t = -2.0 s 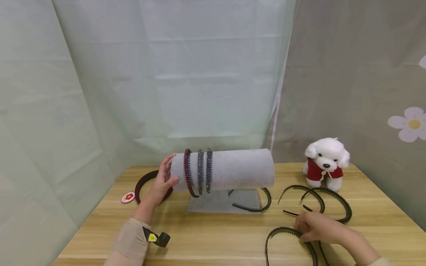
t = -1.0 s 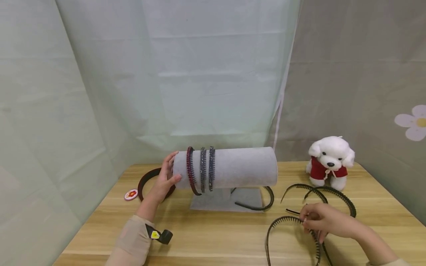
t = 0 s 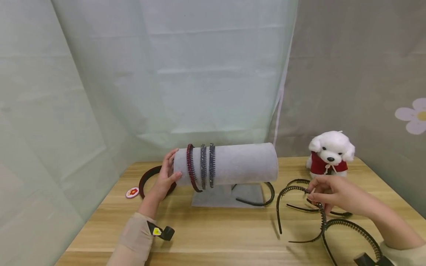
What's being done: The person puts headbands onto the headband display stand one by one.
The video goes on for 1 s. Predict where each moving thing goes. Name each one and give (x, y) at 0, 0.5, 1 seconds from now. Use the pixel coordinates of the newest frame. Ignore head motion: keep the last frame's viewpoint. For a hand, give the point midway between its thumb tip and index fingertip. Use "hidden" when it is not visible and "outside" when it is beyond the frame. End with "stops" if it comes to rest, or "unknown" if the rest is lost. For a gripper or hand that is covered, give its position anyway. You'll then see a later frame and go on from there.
dark gray beaded toothed headband: (305, 190) (300, 170) (292, 155)
right hand: (302, 195) (295, 175) (285, 160)

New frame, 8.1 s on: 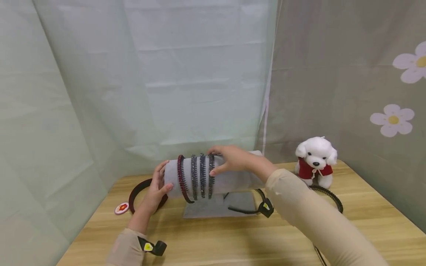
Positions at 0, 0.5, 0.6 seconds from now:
right hand: (200, 164) (204, 160) (207, 158)

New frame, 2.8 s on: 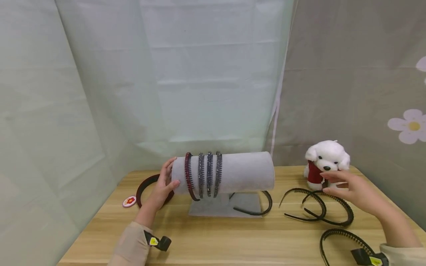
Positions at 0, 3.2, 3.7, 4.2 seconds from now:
black ridged toothed headband: (344, 203) (345, 192) (343, 185) (336, 174)
right hand: (317, 183) (342, 198) (335, 189) (326, 179)

